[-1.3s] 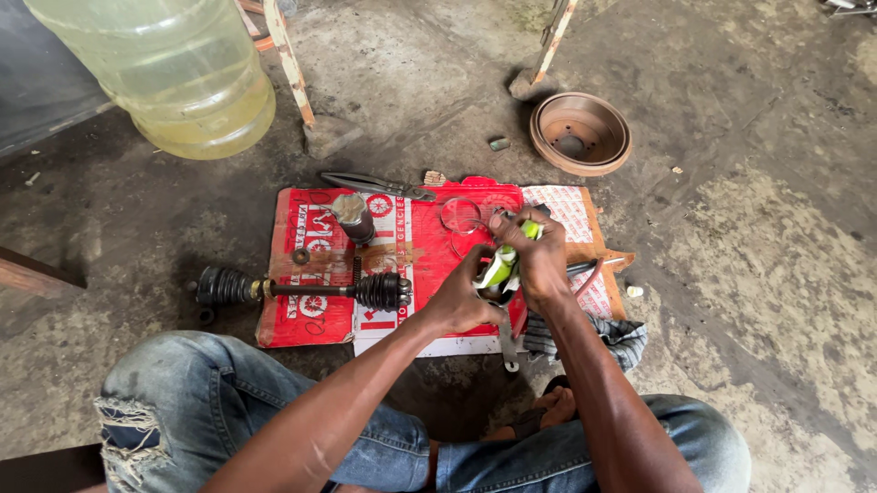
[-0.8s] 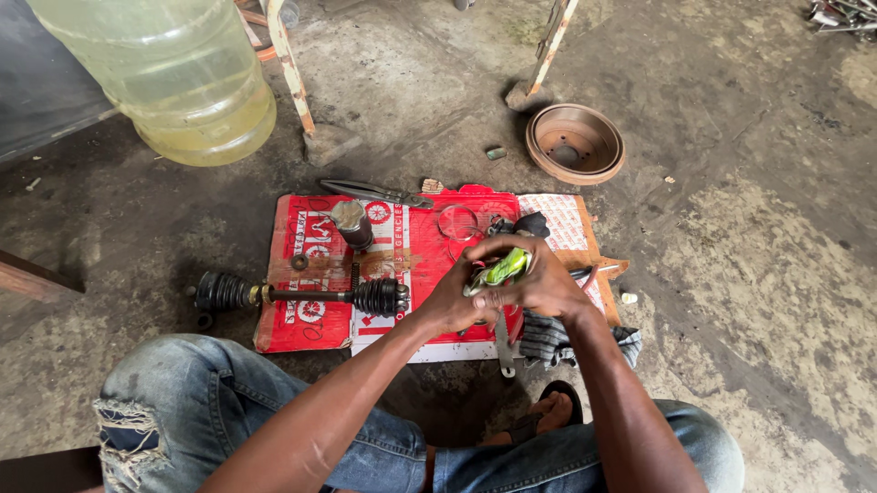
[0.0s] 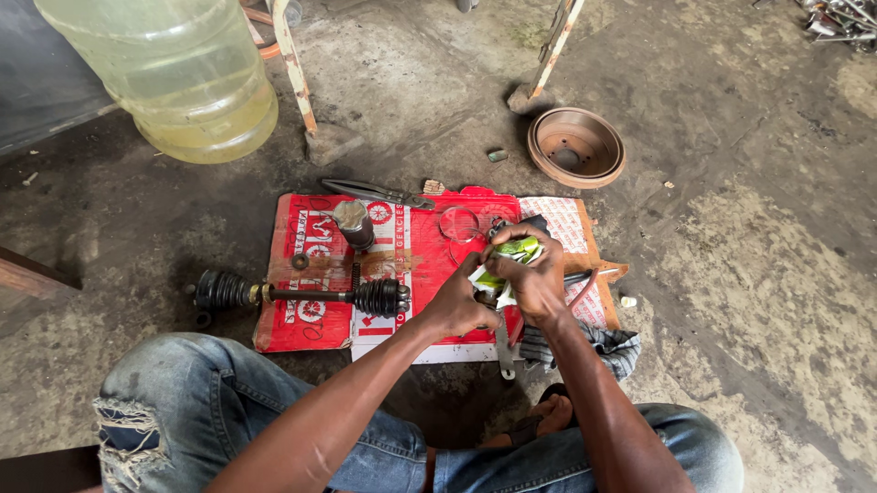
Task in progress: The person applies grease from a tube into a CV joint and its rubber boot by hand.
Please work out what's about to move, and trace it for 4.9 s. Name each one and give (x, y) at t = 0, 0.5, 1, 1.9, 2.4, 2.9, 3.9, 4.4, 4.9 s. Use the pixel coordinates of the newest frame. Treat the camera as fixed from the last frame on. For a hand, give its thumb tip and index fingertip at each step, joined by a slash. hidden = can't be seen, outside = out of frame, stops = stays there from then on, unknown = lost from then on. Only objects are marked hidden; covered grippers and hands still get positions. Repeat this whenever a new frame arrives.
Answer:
green and white grease pouch: (508, 259) (518, 260) (525, 258) (533, 257) (533, 263) (542, 283) (515, 295) (506, 294) (518, 292)
left hand: (494, 324)/(492, 263) (507, 325)/(501, 267) (508, 327)/(501, 270) (514, 330)/(497, 268) (508, 315)/(493, 270) (504, 316)/(492, 274) (504, 325)/(492, 281) (493, 327)/(488, 282) (493, 324)/(487, 280)
right hand: (491, 266)/(493, 242) (501, 249)/(511, 255) (514, 252)/(524, 255) (519, 247)/(529, 255) (534, 228)/(544, 234) (536, 272)/(538, 247) (528, 308)/(495, 276) (513, 294)/(501, 273) (515, 292)/(519, 285)

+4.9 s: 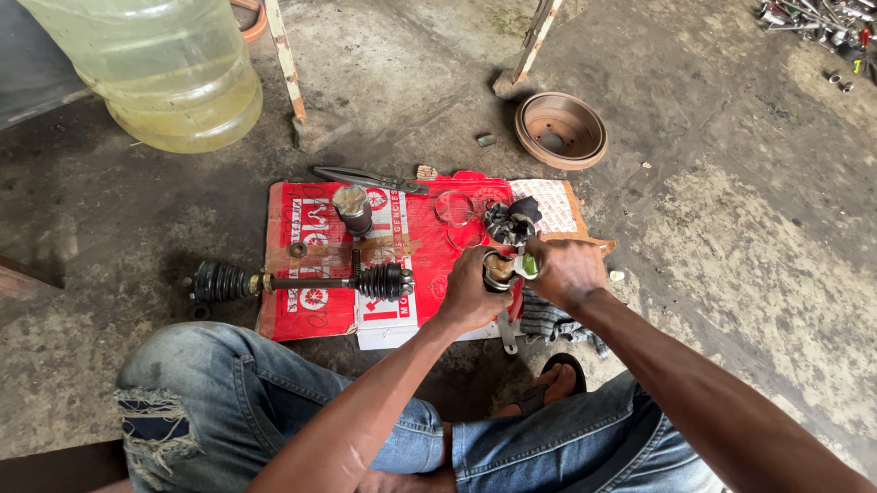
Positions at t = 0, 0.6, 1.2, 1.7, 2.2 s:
green and white grease pouch: (529, 264) (535, 267) (559, 276) (574, 270) (566, 261)
right hand: (527, 264)/(529, 258) (535, 280)/(521, 243) (556, 236)/(546, 241) (542, 277)/(544, 244) (552, 269)/(555, 266)

